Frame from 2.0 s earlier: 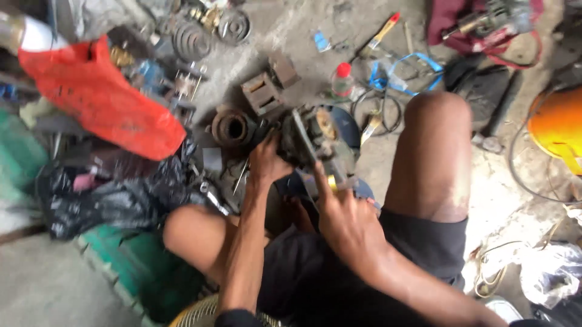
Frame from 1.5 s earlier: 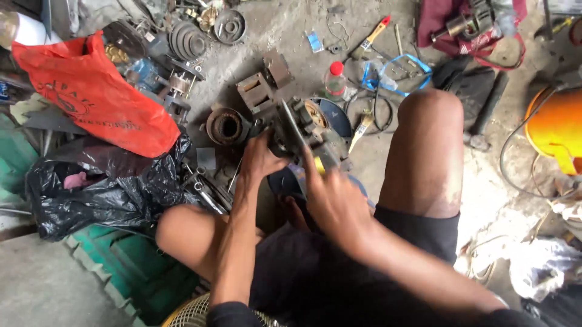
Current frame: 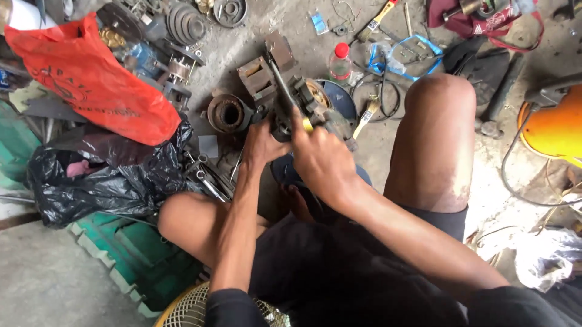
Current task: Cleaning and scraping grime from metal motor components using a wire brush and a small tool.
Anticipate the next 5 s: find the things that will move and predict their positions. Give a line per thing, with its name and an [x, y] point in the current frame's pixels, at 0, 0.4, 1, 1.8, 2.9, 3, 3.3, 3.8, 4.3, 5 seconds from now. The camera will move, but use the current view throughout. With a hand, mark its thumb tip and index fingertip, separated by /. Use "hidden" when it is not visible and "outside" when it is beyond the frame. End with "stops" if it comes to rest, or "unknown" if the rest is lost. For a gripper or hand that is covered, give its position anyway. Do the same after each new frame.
wire brush with yellow handle: [289, 102] [304, 142] [287, 98] [304, 142] [285, 95] [282, 88] [299, 108] [301, 114] [289, 95] [299, 109]
grimy metal motor pump housing: [309, 111] [305, 130] [291, 118] [299, 120] [298, 110] [299, 108] [298, 109] [301, 116] [300, 109] [302, 108]
right hand: [307, 146]/[297, 110] [326, 177]/[312, 136] [303, 133]/[296, 109] [325, 190]/[313, 153] [307, 138]/[296, 106] [303, 126]/[291, 93] [318, 149]/[308, 120] [318, 148]/[308, 120] [308, 130]/[297, 99] [321, 149]/[303, 112]

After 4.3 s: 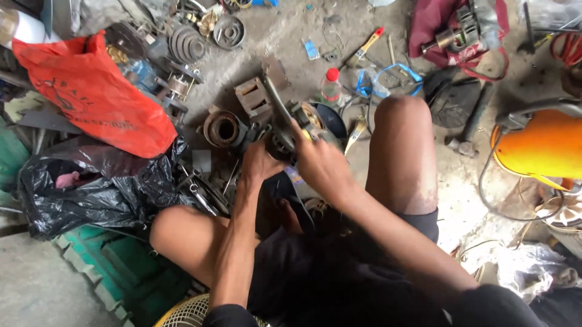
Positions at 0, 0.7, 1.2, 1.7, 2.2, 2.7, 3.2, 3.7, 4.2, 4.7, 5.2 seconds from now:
wire brush with yellow handle: [287, 116] [297, 130] [301, 143] [297, 102] [344, 73] [342, 68] [338, 66] [342, 68] [344, 68] [335, 67] [335, 69]
dark cloth rag: hidden hidden hidden hidden [234, 162] [266, 129] [273, 151] [274, 155] [245, 161] [273, 122] [272, 133]
grimy metal motor pump housing: [298, 130] [301, 129] [306, 131] [312, 147] [315, 132] stops
left hand: [287, 158]/[278, 142] [286, 155]/[276, 138] [287, 155]/[275, 139] [285, 163]/[270, 132] [221, 128]/[197, 146] [279, 138]/[260, 102] [283, 130]/[260, 126] [274, 125]/[264, 127] [214, 120]/[213, 108] [287, 124]/[277, 113] [300, 143]/[286, 135]
right hand: [304, 150]/[295, 119] [317, 168]/[301, 132] [315, 183]/[303, 147] [313, 124]/[308, 114] [360, 99]/[352, 82] [356, 91]/[347, 79] [351, 95]/[343, 77] [355, 95]/[348, 78] [355, 96]/[348, 78] [349, 94]/[342, 79] [348, 95]/[342, 79]

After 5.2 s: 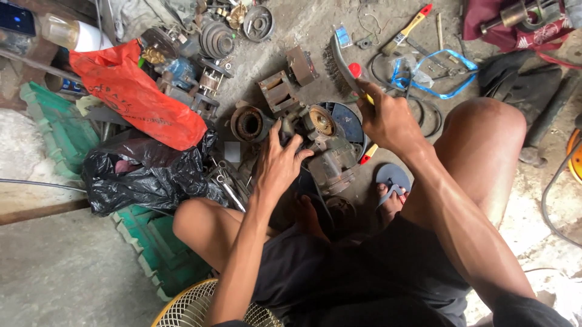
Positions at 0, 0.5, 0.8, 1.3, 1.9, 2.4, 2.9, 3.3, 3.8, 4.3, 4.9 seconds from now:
wire brush with yellow handle: [347, 77] [330, 86] [318, 83] [311, 75] [316, 78] [311, 78] [319, 86] [288, 102] [288, 118] [290, 113] [303, 144]
dark cloth rag: [285, 139] [277, 160] [292, 164] [296, 161] [292, 161] [291, 162] [275, 158] [274, 153] hidden hidden hidden
grimy metal motor pump housing: [318, 144] [311, 142] [310, 136] [305, 134] [308, 133] [305, 134] [301, 135] [292, 127] [303, 120] [307, 120] [310, 127]
left hand: [312, 151]/[299, 142] [289, 141]/[275, 146] [294, 136]/[281, 125] [281, 119]/[273, 120] [278, 112]/[275, 127] [277, 111]/[276, 127] [275, 109]/[273, 117] [279, 136]/[270, 110] [290, 143]/[285, 117] [292, 143]/[289, 110] [294, 144]/[290, 121]
right hand: [360, 105]/[356, 87] [346, 117]/[339, 93] [329, 111]/[326, 85] [319, 110]/[330, 81] [330, 108]/[332, 94] [324, 113]/[348, 81] [334, 127]/[351, 85] [305, 140]/[302, 102] [299, 151]/[292, 126] [304, 143]/[298, 121] [314, 180]/[310, 149]

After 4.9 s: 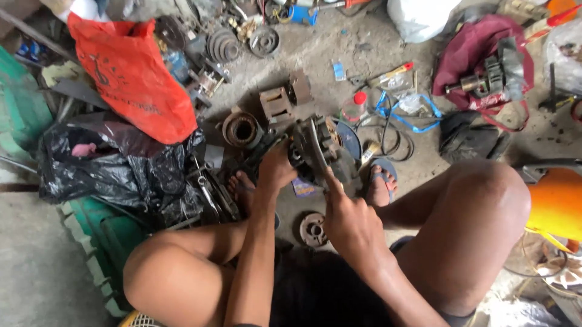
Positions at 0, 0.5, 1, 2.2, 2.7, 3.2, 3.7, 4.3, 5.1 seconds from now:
wire brush with yellow handle: [323, 165] [326, 161] [320, 160] [305, 118] [302, 124] [295, 128] [293, 120] [294, 108] [312, 144]
grimy metal motor pump housing: [318, 150] [324, 148] [322, 150] [315, 139] [311, 144] [306, 149] [303, 144] [305, 135] [311, 142]
left hand: [292, 165]/[292, 141] [295, 164]/[295, 140] [294, 164]/[293, 142] [293, 163]/[290, 138] [290, 164]/[288, 138] [283, 167]/[287, 139] [282, 163]/[284, 134] [284, 160]/[283, 127] [287, 162]/[288, 131]
right hand: [332, 202]/[327, 171] [334, 197]/[329, 168] [329, 199]/[323, 166] [309, 145]/[310, 124] [311, 156]/[308, 134] [307, 156]/[303, 134] [303, 144]/[298, 121] [301, 135]/[300, 116] [318, 172]/[317, 150]

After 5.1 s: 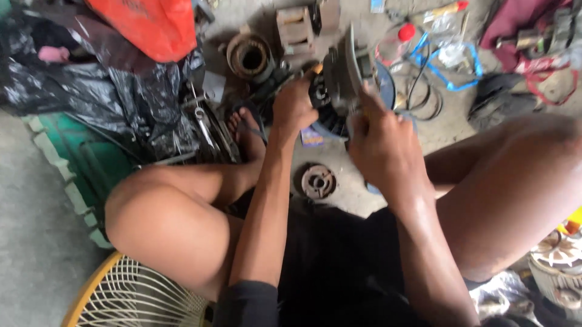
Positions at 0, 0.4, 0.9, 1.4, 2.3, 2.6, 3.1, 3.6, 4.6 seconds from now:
wire brush with yellow handle: [357, 80] [362, 91] [367, 84] [364, 87] [361, 74] [352, 35] [354, 28] [350, 28] [349, 34]
right hand: [359, 118]/[360, 90] [365, 138]/[365, 98] [368, 125]/[371, 85] [367, 130]/[367, 96] [359, 125]/[363, 90] [353, 77]/[359, 47] [352, 72]/[359, 44] [353, 72]/[355, 41] [350, 77]/[354, 47]

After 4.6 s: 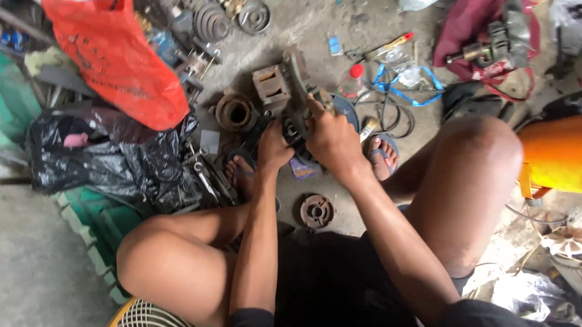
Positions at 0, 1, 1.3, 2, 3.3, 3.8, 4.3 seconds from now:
wire brush with yellow handle: [303, 94] [364, 56] [360, 57] [357, 50] [345, 62] [345, 63] [338, 64]
dark cloth rag: hidden [303, 99] [294, 91] [301, 94] [282, 144] [284, 146] [283, 165]
grimy metal motor pump housing: [307, 120] [318, 126] stops
left hand: [288, 144]/[287, 118] [302, 127]/[282, 110] [295, 114]/[283, 108] [302, 112]/[287, 98] [322, 118]/[325, 133] [316, 114]/[313, 115] [295, 111]/[267, 107]
right hand: [311, 124]/[310, 101] [348, 126]/[371, 71] [344, 125]/[365, 73] [343, 119]/[363, 65] [331, 108]/[346, 72] [337, 111]/[346, 77] [333, 108]/[341, 73]

